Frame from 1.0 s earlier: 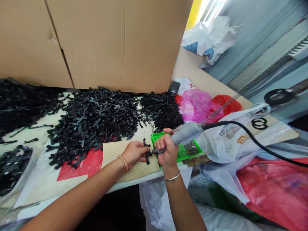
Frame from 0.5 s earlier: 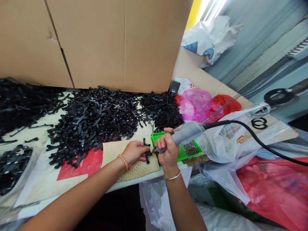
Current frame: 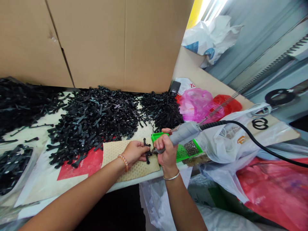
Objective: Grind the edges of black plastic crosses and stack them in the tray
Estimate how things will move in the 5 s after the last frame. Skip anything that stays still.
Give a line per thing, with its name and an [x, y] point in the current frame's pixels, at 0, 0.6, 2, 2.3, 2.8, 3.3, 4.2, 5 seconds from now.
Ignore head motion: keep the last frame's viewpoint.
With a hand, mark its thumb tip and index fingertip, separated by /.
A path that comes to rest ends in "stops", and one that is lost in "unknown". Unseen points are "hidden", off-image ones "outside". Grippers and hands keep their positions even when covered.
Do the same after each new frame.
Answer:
grey corded electric screwdriver: [179, 136] [170, 134] [193, 122] [193, 122] [193, 122] [192, 122] [178, 131] [177, 131]
right hand: [164, 135]/[165, 131] [156, 137]/[154, 135] [184, 119]/[185, 121] [183, 119]/[185, 120] [183, 119]/[185, 120] [182, 119]/[183, 120] [166, 127]/[165, 126] [163, 128]/[163, 127]

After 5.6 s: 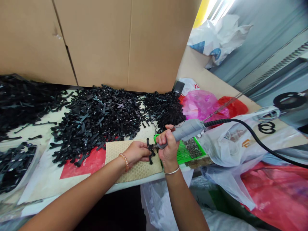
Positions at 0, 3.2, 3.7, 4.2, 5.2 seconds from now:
black plastic cross assembly: [150, 151] outside outside stops
left hand: [155, 155]/[153, 152] outside outside outside outside

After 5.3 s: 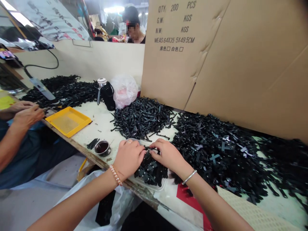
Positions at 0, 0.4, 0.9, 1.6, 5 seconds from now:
left hand: [145, 151]/[143, 153] [147, 149]/[140, 154] [145, 151]/[143, 154] [147, 150]/[146, 150] [163, 136]/[163, 134]

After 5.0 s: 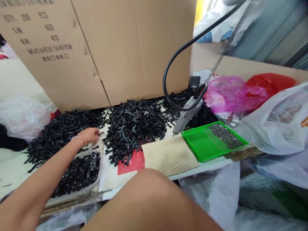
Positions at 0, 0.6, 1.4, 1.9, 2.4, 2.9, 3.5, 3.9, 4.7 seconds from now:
black plastic strip: [101, 133] [70, 131] [145, 148] [148, 160] [146, 171] [153, 169] [152, 168] [142, 159] [136, 158]
black plastic strip: hidden [168, 127] [165, 142] [151, 153] [150, 164] [155, 164] [153, 164] [148, 162] [139, 160]
left hand: [96, 137]/[98, 135] [85, 131]/[84, 136] [149, 147]/[144, 149] [148, 162]/[150, 160] [149, 167]/[151, 165] [155, 168]/[155, 167] [154, 165]/[155, 169] [144, 156]/[147, 160] [134, 151]/[140, 155]

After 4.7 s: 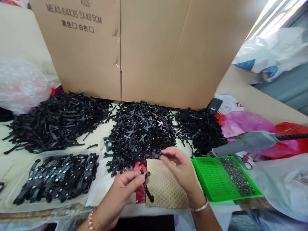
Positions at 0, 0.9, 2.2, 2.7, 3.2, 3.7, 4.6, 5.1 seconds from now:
grey corded electric screwdriver: [243, 144] [243, 144] [243, 144] [243, 144] [243, 144] [243, 144] [243, 144] [268, 158]
black plastic strip: [145, 184] [163, 220] outside [165, 228] [165, 225] [166, 227] [164, 194] [197, 181]
black plastic strip: [148, 189] [165, 223] outside outside [167, 229] outside [165, 197] [199, 183]
small black plastic cross piece: [158, 155] [163, 203] [165, 197] [164, 196] [163, 193] [163, 194] [167, 190] [201, 182]
left hand: [145, 176]/[149, 179] [167, 213]/[168, 207] [169, 218]/[167, 220] [173, 218]/[168, 221] [169, 213]/[166, 217] [168, 212]/[166, 218] [170, 193]/[166, 191] [204, 179]/[198, 179]
right hand: [163, 156]/[162, 154] [167, 220]/[161, 195] [169, 199]/[163, 182] [167, 201]/[164, 183] [164, 196]/[160, 180] [164, 197]/[160, 181] [203, 209]/[216, 197] unknown

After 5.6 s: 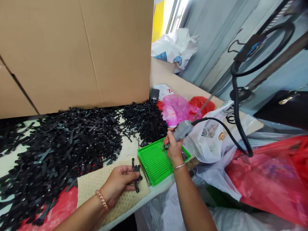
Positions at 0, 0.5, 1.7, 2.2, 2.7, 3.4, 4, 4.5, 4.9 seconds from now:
grey corded electric screwdriver: [178, 134] [171, 127] [181, 126] [157, 148] [156, 149] [151, 150] [182, 135] [172, 128] [173, 128]
right hand: [169, 130]/[169, 130] [163, 125]/[163, 124] [168, 124]/[168, 121] [147, 143]/[148, 141] [146, 144]/[147, 141] [140, 148]/[141, 146] [164, 132]/[166, 129] [164, 124]/[166, 124] [164, 125]/[166, 124]

